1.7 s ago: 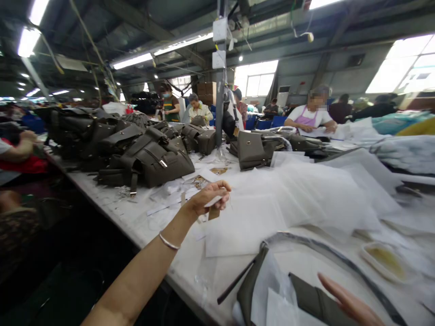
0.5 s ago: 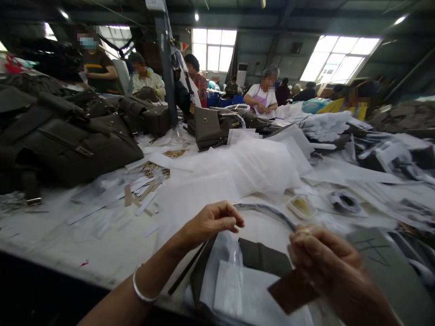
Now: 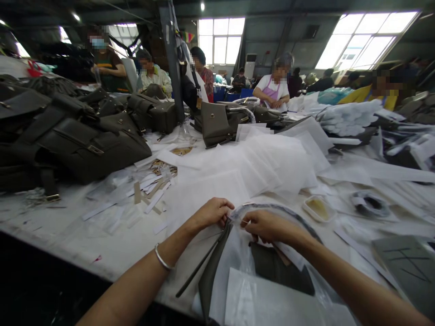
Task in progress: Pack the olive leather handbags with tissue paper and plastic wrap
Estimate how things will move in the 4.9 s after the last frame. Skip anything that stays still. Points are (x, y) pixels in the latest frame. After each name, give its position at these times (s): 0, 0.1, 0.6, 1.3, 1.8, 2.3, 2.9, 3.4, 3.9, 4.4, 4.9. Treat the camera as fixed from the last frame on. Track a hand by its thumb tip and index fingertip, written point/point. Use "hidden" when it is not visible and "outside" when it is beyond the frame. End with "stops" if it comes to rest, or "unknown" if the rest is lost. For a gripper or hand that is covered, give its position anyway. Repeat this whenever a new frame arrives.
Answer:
olive leather handbag with wrapping: (265, 285) (266, 286) (265, 274) (263, 265) (259, 263) (255, 268) (257, 280) (257, 280) (258, 281) (260, 278) (263, 278)
brown and white hang tag: (282, 255) (264, 241) (252, 239) (229, 221) (225, 210) (226, 196) hidden hidden hidden hidden hidden
left hand: (229, 212)/(235, 212) (232, 212)/(236, 210) (231, 206)/(228, 211) (228, 197)/(222, 204) (226, 194)/(220, 200) (223, 197)/(223, 200) (221, 192)/(219, 200) (221, 192)/(222, 200) (225, 195)/(225, 204) (229, 206)/(228, 211) (224, 203)/(225, 194)
right hand: (246, 232)/(242, 231) (237, 228)/(233, 227) (236, 221)/(238, 222) (239, 212)/(229, 201) (235, 212)/(227, 196) (231, 196)/(231, 197) (216, 223)/(216, 199) (220, 215)/(217, 210) (222, 212)/(221, 219) (222, 203)/(224, 199) (223, 202)/(228, 202)

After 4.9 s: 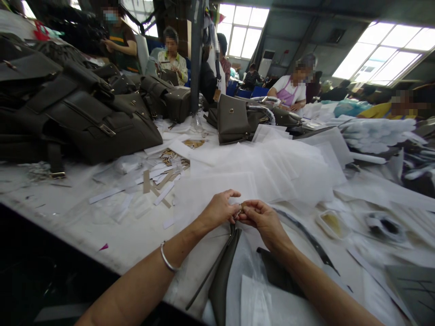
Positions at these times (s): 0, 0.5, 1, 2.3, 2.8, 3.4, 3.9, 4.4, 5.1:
olive leather handbag with wrapping: (275, 290) (276, 291) (277, 291) (270, 277) (270, 277) (270, 277) (274, 287) (279, 298) (283, 301)
brown and white hang tag: hidden hidden hidden (223, 190) (223, 191) (218, 201) (217, 205) (216, 209) (216, 209)
coiled strap in plastic wrap: (385, 226) (385, 226) (385, 226) (385, 226) (370, 224) (345, 221) (309, 264) (298, 245) (270, 235)
left hand: (242, 207)/(241, 196) (244, 200)/(244, 195) (251, 217)/(260, 213) (226, 181)/(222, 187) (224, 179)/(220, 187) (221, 181)/(222, 173) (243, 215)/(252, 203) (255, 225)/(261, 222) (251, 211)/(257, 212)
right hand: (243, 206)/(245, 205) (235, 213)/(235, 206) unknown

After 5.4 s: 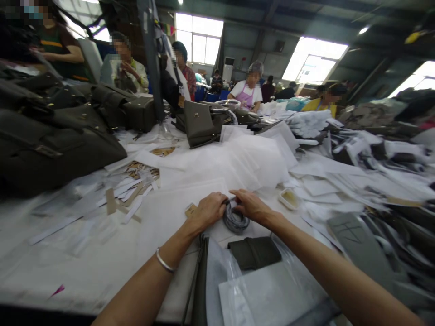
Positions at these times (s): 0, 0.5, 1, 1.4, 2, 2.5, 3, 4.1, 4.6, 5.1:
olive leather handbag with wrapping: (258, 279) (245, 273) (251, 272) (257, 276) (259, 278) (258, 279) (254, 280) (253, 276) (253, 273) (257, 271)
coiled strap in plastic wrap: (236, 216) (238, 220) (236, 218) (233, 219) (228, 215) (227, 219) (215, 222) (212, 197) (215, 196) (216, 196)
white and tan paper strip: hidden hidden (314, 225) (321, 212) (246, 214) (239, 219) (228, 238) (229, 197) (248, 204) (245, 205)
left hand: (223, 205)/(227, 204) (228, 207)/(227, 204) (229, 209)/(233, 203) (227, 208)/(231, 203) (226, 204)/(229, 197) (227, 197)/(227, 200) (231, 201)/(231, 207) (229, 203)/(227, 201) (232, 207)/(231, 197) (228, 212)/(226, 200)
right hand: (236, 207)/(227, 197) (238, 204)/(235, 199) (317, 228)/(322, 229) (317, 217)/(319, 222) (237, 210)/(235, 214) (237, 206)/(234, 211) (235, 222)/(222, 222) (235, 208)/(236, 209) (227, 208)/(229, 206) (250, 207)/(253, 211)

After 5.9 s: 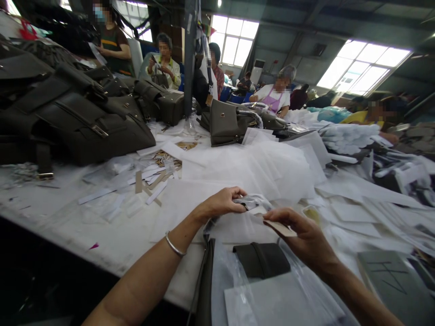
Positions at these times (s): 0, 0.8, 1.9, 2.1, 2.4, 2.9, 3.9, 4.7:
olive leather handbag with wrapping: (268, 285) (267, 284) (265, 287) (265, 288) (267, 289) (264, 282) (263, 276) (263, 278)
coiled strap in plastic wrap: (247, 202) (244, 212) (234, 220) (240, 213) (244, 215) (241, 207) stops
white and tan paper strip: (275, 225) (258, 227) (243, 219) (249, 209) hidden hidden hidden hidden
left hand: (246, 211)/(249, 200) (247, 190)/(244, 206) (249, 205)/(244, 210) (245, 201)/(244, 206) (245, 203)/(245, 206) (237, 205)/(237, 207) (240, 198)/(234, 204) (244, 217)/(240, 207)
right hand: (272, 223)/(271, 221) (258, 209)/(253, 214) (251, 226)/(247, 229) (251, 219)/(253, 221) (245, 219)/(249, 221) (241, 210)/(242, 212) (239, 207)/(238, 208) (238, 217)/(236, 208)

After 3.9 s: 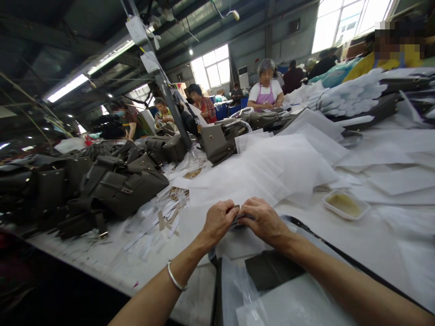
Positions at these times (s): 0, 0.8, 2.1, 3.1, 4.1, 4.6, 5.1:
olive leather handbag with wrapping: (279, 290) (277, 292) (277, 291) (258, 296) (265, 285) (267, 288) (265, 297)
coiled strap in plastic wrap: (238, 219) (239, 222) (235, 217) (223, 227) (227, 218) (228, 217) (227, 224)
white and tan paper strip: hidden hidden hidden (225, 224) (229, 216) (230, 215) (231, 224)
left hand: (237, 209)/(234, 217) (246, 228)/(239, 218) (241, 230)/(243, 224) (226, 225)/(230, 226) (229, 220)/(230, 217) (229, 219)/(230, 219) (229, 229)/(233, 225)
right hand: (240, 219)/(238, 220) (239, 229)/(239, 220) (243, 221)/(239, 227) (234, 226)/(221, 227) outside unknown

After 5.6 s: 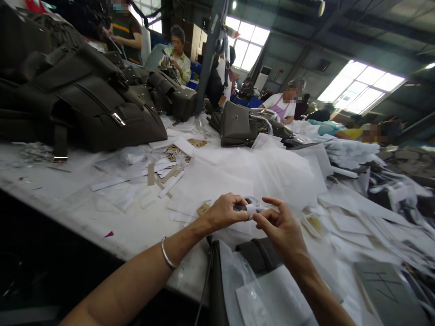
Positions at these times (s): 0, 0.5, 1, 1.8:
olive leather handbag with wrapping: (268, 281) (268, 282) (265, 280) (268, 290)
coiled strap in plastic wrap: (247, 207) (247, 209) (242, 211) (239, 202)
left hand: (249, 216)/(249, 211) (247, 215)/(247, 211) (245, 210)/(243, 211) (241, 216)/(237, 205)
right hand: (254, 213)/(263, 202) (252, 213)/(260, 204) (250, 213)/(245, 203) (333, 301)/(332, 311)

